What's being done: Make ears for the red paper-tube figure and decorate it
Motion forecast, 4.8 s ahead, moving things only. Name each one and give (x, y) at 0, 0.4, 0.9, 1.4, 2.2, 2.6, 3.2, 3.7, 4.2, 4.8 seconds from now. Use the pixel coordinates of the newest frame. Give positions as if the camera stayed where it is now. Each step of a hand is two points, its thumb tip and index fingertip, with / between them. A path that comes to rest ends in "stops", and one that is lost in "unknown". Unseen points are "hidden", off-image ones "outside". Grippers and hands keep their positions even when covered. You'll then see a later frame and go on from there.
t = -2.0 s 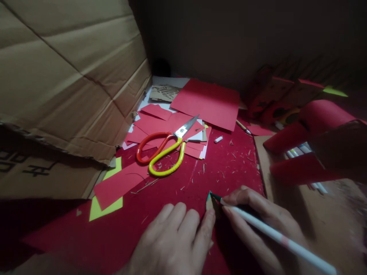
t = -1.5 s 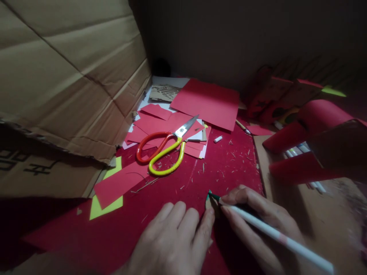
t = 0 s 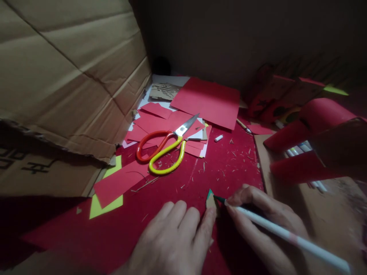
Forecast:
white marker with green tip: (280, 231) (278, 229) (278, 229) (281, 230) (287, 234) (288, 234) (287, 231) (285, 230) (280, 229) (279, 230)
left hand: (201, 227)/(212, 209) (202, 228)/(212, 210) (204, 230)/(212, 211) (204, 233)/(211, 211) (206, 234)/(212, 211) (205, 233)/(212, 210) (204, 235)/(212, 212) (204, 234)/(213, 211) (205, 231)/(212, 210) (205, 230)/(212, 209)
right hand: (232, 204)/(233, 213) (234, 203)/(232, 218) (233, 203)/(235, 215) (230, 204)/(232, 213) (236, 205)/(236, 217) (237, 207)/(238, 221) (237, 205)/(238, 219) (234, 203)/(236, 216) (233, 204)/(232, 211) (233, 204)/(232, 215)

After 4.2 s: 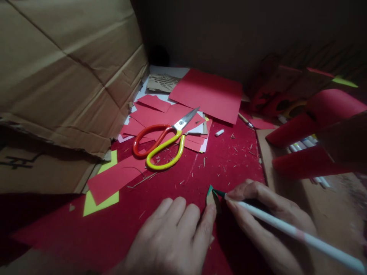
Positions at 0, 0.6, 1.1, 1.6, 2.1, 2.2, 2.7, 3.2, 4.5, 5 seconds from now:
white marker with green tip: (284, 227) (283, 228) (287, 229) (286, 230) (290, 233) (291, 233) (290, 230) (290, 229) (291, 229) (292, 231)
left hand: (205, 227)/(212, 207) (205, 226)/(212, 206) (206, 226)/(212, 205) (204, 228)/(210, 208) (205, 228)/(213, 205) (204, 228)/(214, 206) (205, 229)/(213, 205) (203, 228)/(212, 208) (204, 231)/(211, 206) (207, 236)/(211, 206)
right hand: (234, 200)/(233, 208) (234, 200)/(233, 212) (235, 200)/(235, 213) (234, 201)/(232, 211) (239, 204)/(238, 217) (240, 205)/(238, 218) (238, 201)/(240, 217) (238, 204)/(243, 221) (240, 203)/(242, 218) (242, 206)/(243, 221)

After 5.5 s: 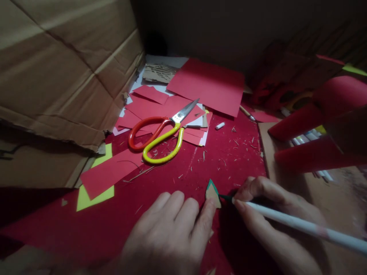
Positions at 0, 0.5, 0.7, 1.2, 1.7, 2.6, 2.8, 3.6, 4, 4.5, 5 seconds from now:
left hand: (202, 228)/(210, 201) (201, 224)/(211, 200) (199, 221)/(210, 199) (202, 222)/(210, 200) (200, 219)/(211, 200) stops
right hand: (240, 199)/(246, 217) (239, 200)/(241, 215) (243, 202)/(244, 217) (241, 201)/(243, 216) (241, 202)/(245, 219) (242, 204)/(242, 218) stops

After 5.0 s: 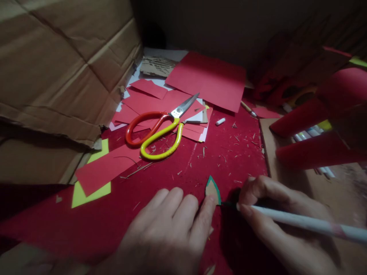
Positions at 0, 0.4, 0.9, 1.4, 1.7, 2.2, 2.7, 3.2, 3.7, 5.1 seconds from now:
white marker with green tip: (303, 222) (303, 224) (304, 219) (303, 218) (299, 216) (303, 218) (304, 215) (301, 219) (308, 195) (282, 212)
left hand: (197, 217)/(211, 197) (201, 220)/(211, 196) (197, 221)/(210, 199) (196, 221)/(211, 198) (197, 219)/(211, 195) (198, 218)/(211, 195) (198, 216)/(211, 195) (200, 217)/(212, 195) (200, 221)/(213, 197) (198, 236)/(213, 200)
right hand: (243, 202)/(247, 219) (244, 204)/(247, 221) (243, 199)/(246, 215) (241, 195)/(244, 210) (238, 193)/(244, 210) (242, 201)/(248, 217) (240, 204)/(245, 216) (239, 201)/(243, 215) (255, 198)/(262, 202) (230, 194)/(229, 199)

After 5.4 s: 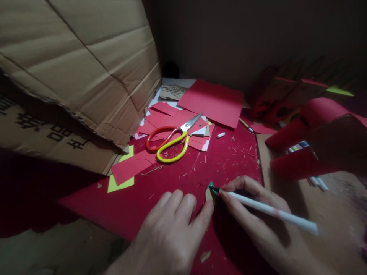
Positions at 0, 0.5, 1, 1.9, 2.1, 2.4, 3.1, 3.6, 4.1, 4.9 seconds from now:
right hand: (223, 194)/(224, 197) (222, 193)/(224, 199) (221, 198)/(224, 204) (221, 198)/(222, 201) (221, 198)/(221, 201) (221, 198)/(223, 203) (221, 199)/(223, 203) (219, 201)/(224, 205) (220, 202)/(225, 207) (220, 199)/(224, 203)

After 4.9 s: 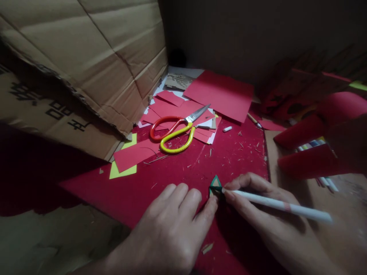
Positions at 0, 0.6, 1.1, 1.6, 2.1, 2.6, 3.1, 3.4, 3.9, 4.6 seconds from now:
white marker with green tip: (272, 202) (276, 203) (277, 203) (277, 203) (287, 200) (285, 202) (282, 209) (278, 208) stops
left hand: (200, 216)/(216, 198) (200, 216)/(215, 197) (200, 216)/(216, 197) (200, 216)/(215, 197) (205, 219)/(217, 205) (219, 176)/(220, 177) (217, 183)/(221, 183) (217, 183)/(220, 180) stops
right hand: (225, 192)/(228, 196) (226, 194)/(231, 200) (229, 194)/(232, 198) (228, 192)/(232, 197) (236, 190)/(242, 201) (237, 195)/(246, 205) (233, 195)/(238, 205) (229, 194)/(234, 207) (228, 194)/(230, 203) (228, 197)/(231, 206)

